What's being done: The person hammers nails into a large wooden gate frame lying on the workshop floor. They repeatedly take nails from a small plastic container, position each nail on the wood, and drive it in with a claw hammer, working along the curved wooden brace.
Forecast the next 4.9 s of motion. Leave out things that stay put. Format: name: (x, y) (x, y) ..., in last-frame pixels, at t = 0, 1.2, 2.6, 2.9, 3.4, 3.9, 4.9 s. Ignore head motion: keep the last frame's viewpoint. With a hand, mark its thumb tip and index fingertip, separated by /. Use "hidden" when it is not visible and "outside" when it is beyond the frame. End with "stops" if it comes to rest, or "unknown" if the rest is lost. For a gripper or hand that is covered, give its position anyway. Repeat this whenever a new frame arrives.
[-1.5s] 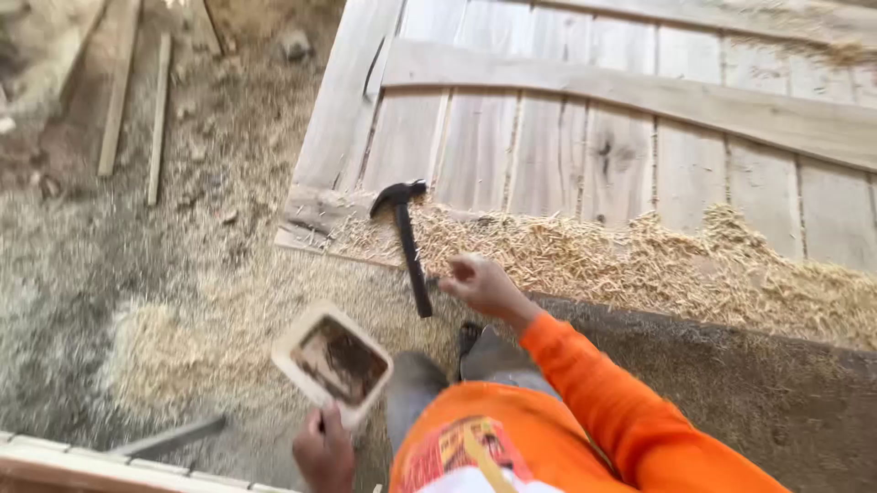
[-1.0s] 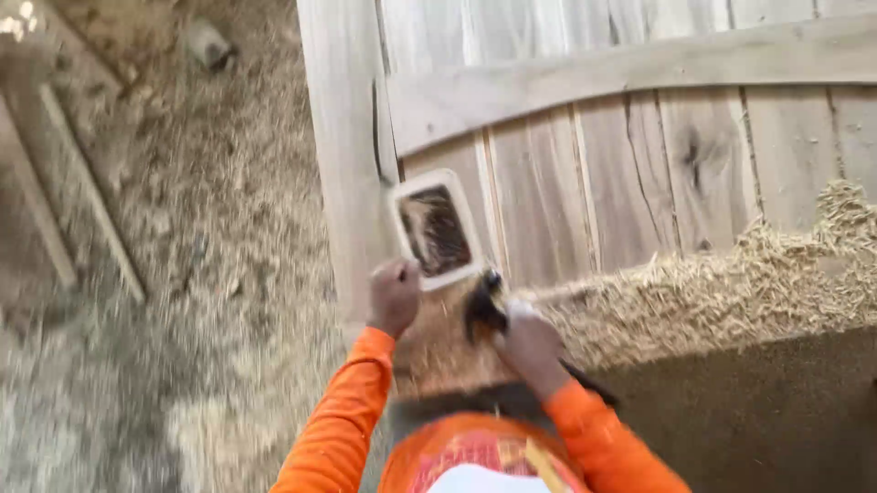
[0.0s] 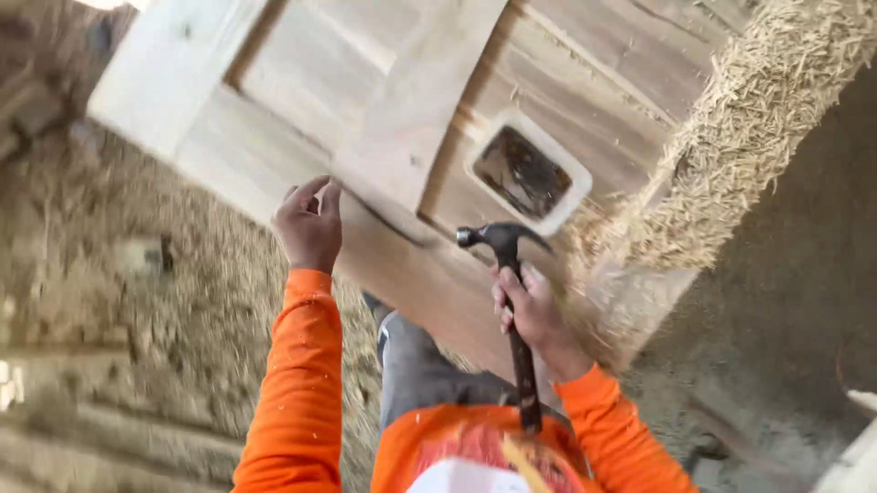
black claw hammer: (514, 299) (438, 235) (401, 282) (433, 232) (434, 211) (433, 262) (403, 251)
left hand: (335, 186)/(327, 178) (268, 116)/(294, 113) (428, 163)/(427, 159) (426, 171)/(432, 167) (426, 164)/(433, 165) (368, 110)/(358, 107) (353, 144)/(344, 140)
right hand: (504, 272)/(494, 277) (418, 220)/(432, 228) (384, 273)/(379, 270) (418, 230)/(402, 225) (419, 206)/(413, 205) (430, 260)/(410, 255) (437, 242)/(407, 237)

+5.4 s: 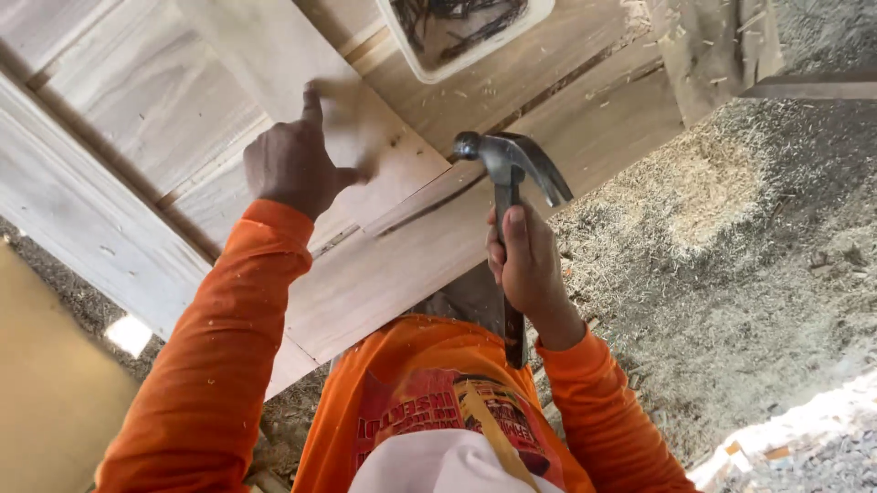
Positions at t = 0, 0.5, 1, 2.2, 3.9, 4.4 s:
black claw hammer: (510, 219) (462, 192) (467, 181) (515, 224) (551, 150) (551, 150)
right hand: (522, 203)/(493, 219) (472, 203)/(460, 217) (466, 193)/(465, 218) (491, 236)/(472, 213) (452, 246)/(456, 226) (421, 248)/(421, 237)

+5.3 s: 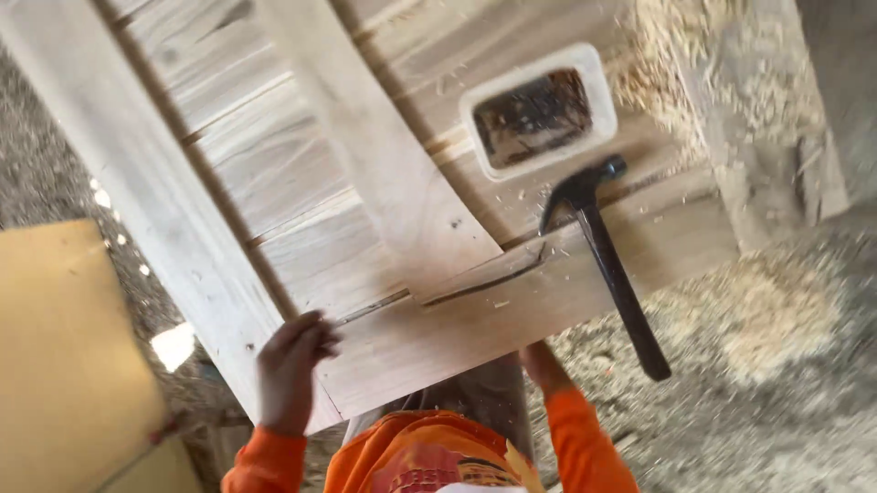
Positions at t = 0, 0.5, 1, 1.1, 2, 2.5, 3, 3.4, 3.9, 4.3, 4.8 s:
black claw hammer: (606, 260) (606, 260) (606, 260) (606, 260) (606, 260) (606, 260) (606, 260) (603, 247) (523, 317) (437, 288) (426, 278)
small thin nail: hidden (384, 370) (361, 299) (357, 288) (344, 282) (348, 306) (371, 286) (390, 270) (388, 269) hidden hidden
left hand: (306, 332)/(315, 317) (372, 358)/(380, 340) (310, 343)/(313, 337) (296, 338)/(298, 336) (327, 318)/(342, 271) (316, 325)/(324, 313) (403, 358)/(403, 356) (383, 275)/(383, 267) (381, 275)/(381, 265) stops
right hand: (490, 370)/(489, 371) (378, 379)/(383, 364) (364, 315)/(372, 320) (359, 294)/(372, 298) (346, 277)/(351, 272) (349, 306)/(356, 305) (428, 354)/(438, 340) (576, 277)/(611, 263) (503, 353)/(499, 350) (415, 324)/(427, 322) (426, 317)/(444, 301)

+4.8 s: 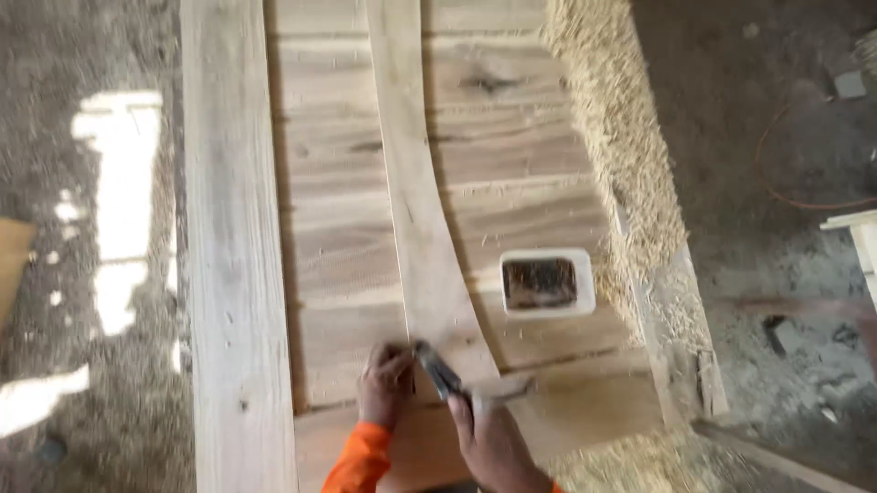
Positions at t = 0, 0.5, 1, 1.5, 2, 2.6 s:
black claw hammer: (445, 381) (468, 394) (476, 397) (477, 398) (454, 394) (446, 386)
left hand: (409, 370)/(414, 360) (405, 378)/(407, 372) (419, 401)/(401, 401) (415, 403)/(396, 397) (417, 401)/(392, 396) (418, 402)/(396, 403)
right hand: (457, 409)/(467, 401) (469, 424)/(472, 435) (463, 430)/(463, 438) (458, 427)/(455, 416) (455, 425)/(463, 432) (451, 413)/(454, 420)

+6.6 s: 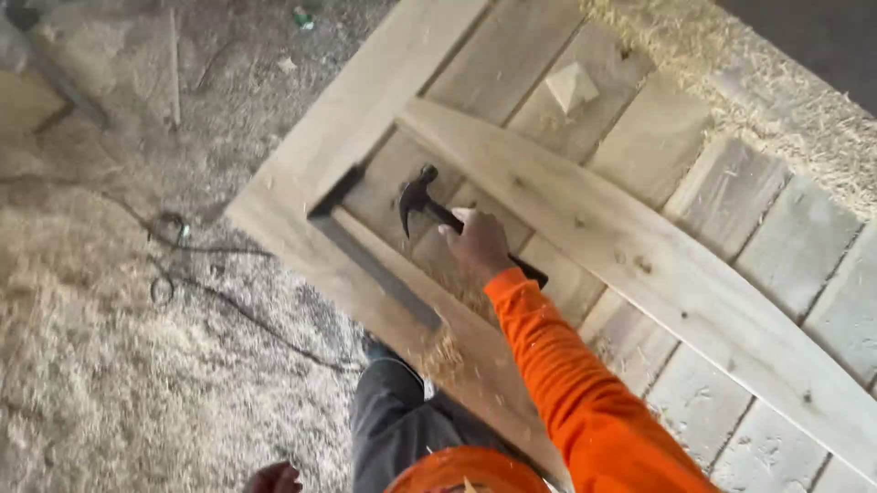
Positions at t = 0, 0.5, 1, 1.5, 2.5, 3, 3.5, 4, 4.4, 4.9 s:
black claw hammer: (459, 226) (451, 225) (470, 218) (452, 140) (442, 198) (442, 197) (461, 146) (448, 125) (453, 127) (443, 132)
left hand: (290, 459)/(286, 458) (380, 100)/(383, 103) (428, 92)/(428, 91) (433, 106)/(436, 98) (409, 108)/(387, 42) (406, 112)/(389, 45) (406, 114)/(389, 48) (406, 107)/(390, 40) stops
right hand: (439, 227)/(447, 215) (437, 218)/(445, 222) (457, 194)/(444, 206) (446, 121)/(429, 139) (425, 181)/(441, 180) (426, 184)/(444, 183) (459, 123)/(445, 155) (442, 116)/(436, 142) (439, 117)/(435, 135) (436, 127)/(436, 145)

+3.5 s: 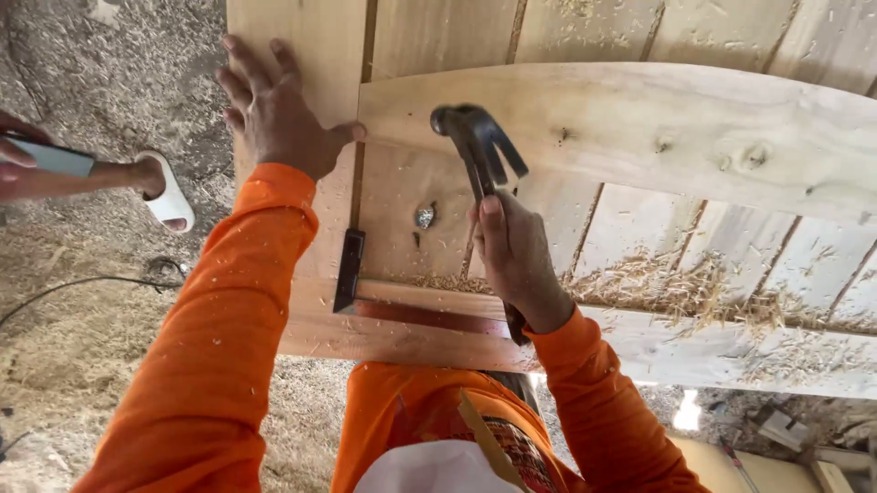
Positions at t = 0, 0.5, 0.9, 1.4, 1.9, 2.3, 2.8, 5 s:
black claw hammer: (484, 185) (447, 158) (458, 160) (440, 158) (446, 156) (451, 158) (556, 254) outside
metal try square with black handle: (408, 312) (408, 312) (408, 312) (408, 312) (408, 312) (408, 312) (408, 312) (708, 338)
left hand: (361, 135)/(268, 38) (355, 123)/(262, 26) (354, 137)/(262, 37) (354, 130)/(261, 37) (350, 135)/(251, 44) (338, 143)/(270, 47) (416, 157)/(379, 71) (810, 485)/(802, 455)
right hand: (489, 197)/(474, 221) (453, 191)/(451, 204) (450, 195)/(445, 197) (443, 192)/(444, 193) (436, 180)/(444, 198) (448, 198)/(452, 216) (558, 279)/(548, 293) outside

